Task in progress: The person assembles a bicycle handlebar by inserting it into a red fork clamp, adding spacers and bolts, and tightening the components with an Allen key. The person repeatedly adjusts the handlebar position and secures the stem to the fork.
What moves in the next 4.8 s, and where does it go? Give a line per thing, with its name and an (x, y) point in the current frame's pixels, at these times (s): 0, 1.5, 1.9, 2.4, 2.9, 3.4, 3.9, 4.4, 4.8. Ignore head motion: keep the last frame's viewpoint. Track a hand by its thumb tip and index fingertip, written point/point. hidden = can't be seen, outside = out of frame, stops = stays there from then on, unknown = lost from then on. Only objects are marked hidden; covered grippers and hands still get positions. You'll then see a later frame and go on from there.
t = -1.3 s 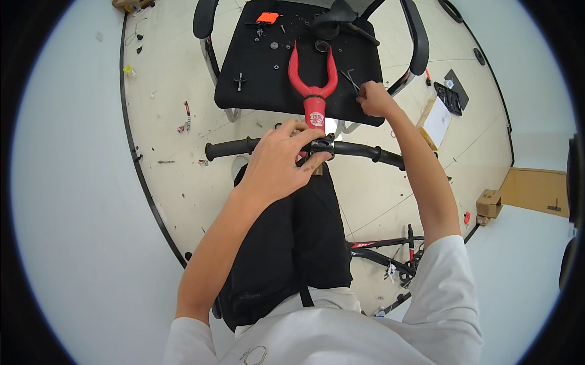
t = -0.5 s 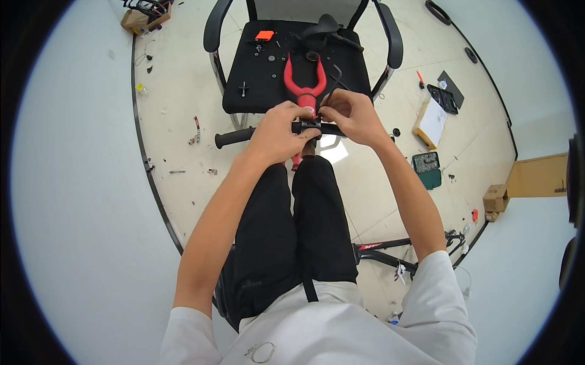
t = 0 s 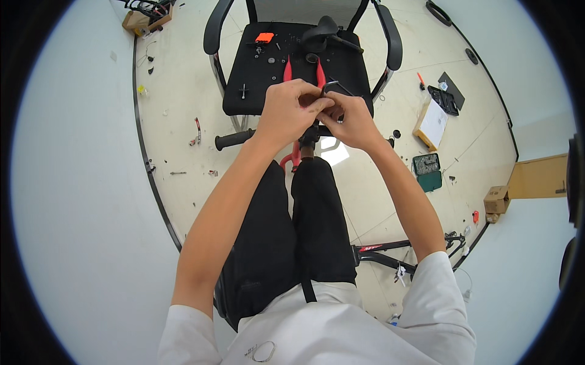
right hand: (319, 115)/(320, 107) (317, 113)/(318, 106) (318, 112)/(315, 107) (316, 110)/(322, 109) (323, 111)/(318, 105) (321, 109)/(322, 106) (321, 113)/(317, 107) (336, 103)/(338, 95) (331, 90)/(349, 90)

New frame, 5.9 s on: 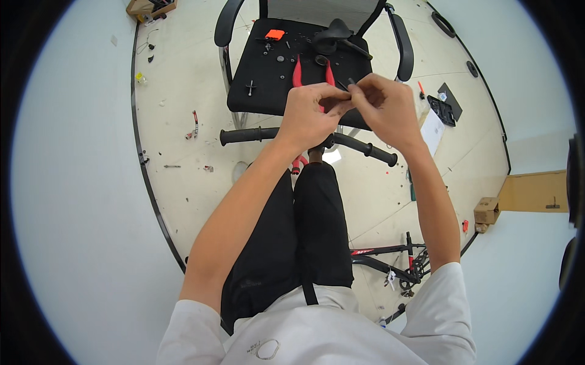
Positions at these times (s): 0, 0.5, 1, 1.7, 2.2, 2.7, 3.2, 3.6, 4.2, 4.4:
black L-shaped Allen key: (351, 84) hidden hidden hidden (391, 186) (373, 190) (351, 101) (350, 98) (336, 135) (339, 133)
left hand: (348, 105)/(350, 98) (298, 144)/(301, 138) (231, 205)/(233, 208) (238, 221)/(240, 225) (224, 167)/(233, 170) (272, 171)/(286, 175) (332, 131)/(332, 127) (333, 134)/(333, 128) (316, 138)/(317, 125) (316, 142)/(312, 123)
right hand: (353, 89)/(359, 94) (371, 79)/(370, 84) (306, 63)/(310, 62) (278, 69)/(281, 65) (398, 151)/(391, 152) (383, 170)/(369, 179) (352, 89)/(333, 99) (354, 97)/(332, 105) (342, 141)/(359, 144) (343, 142)/(359, 146)

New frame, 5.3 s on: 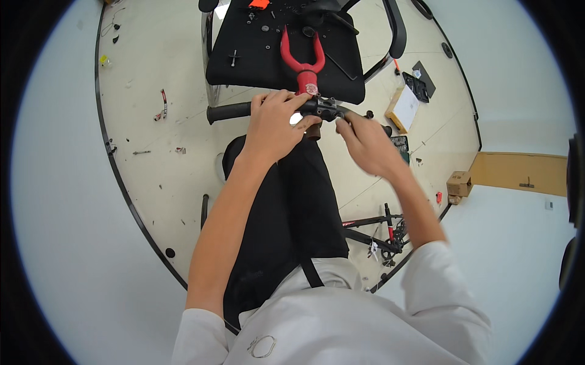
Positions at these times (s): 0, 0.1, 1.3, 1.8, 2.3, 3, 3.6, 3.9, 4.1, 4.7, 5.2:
black L-shaped Allen key: (342, 116) (346, 130) hidden (349, 154) (336, 107) (359, 80) (355, 80) (358, 81) (356, 83) (358, 88) (351, 84)
left hand: (317, 121)/(308, 98) (318, 121)/(307, 98) (299, 120)/(295, 113) (325, 171)/(326, 157) (341, 97)/(346, 90) (355, 82)/(351, 73) (352, 88)/(351, 81) (351, 92)/(353, 84) (351, 93)/(354, 86) (354, 95)/(354, 89) (350, 91)/(351, 86)
right hand: (342, 127)/(347, 133) (344, 149)/(345, 146) (284, 93)/(286, 93) (363, 139)/(350, 144) (334, 127)/(336, 120) (337, 106)/(338, 101) (336, 104)/(330, 100) (335, 106)/(332, 102) (356, 97)/(355, 86) (371, 87)/(378, 80) (363, 88)/(368, 88)

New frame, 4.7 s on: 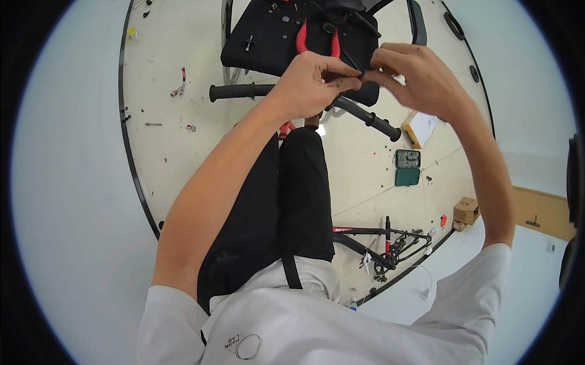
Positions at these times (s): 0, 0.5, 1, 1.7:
black L-shaped Allen key: (359, 78) (352, 72) (357, 65) (346, 93)
left hand: (355, 85)/(357, 80) (351, 81)/(354, 76) (355, 72)/(364, 70) (330, 97)/(331, 92)
right hand: (372, 76)/(380, 71) (362, 76)/(368, 78) (373, 61)/(359, 56) (358, 95)/(361, 96)

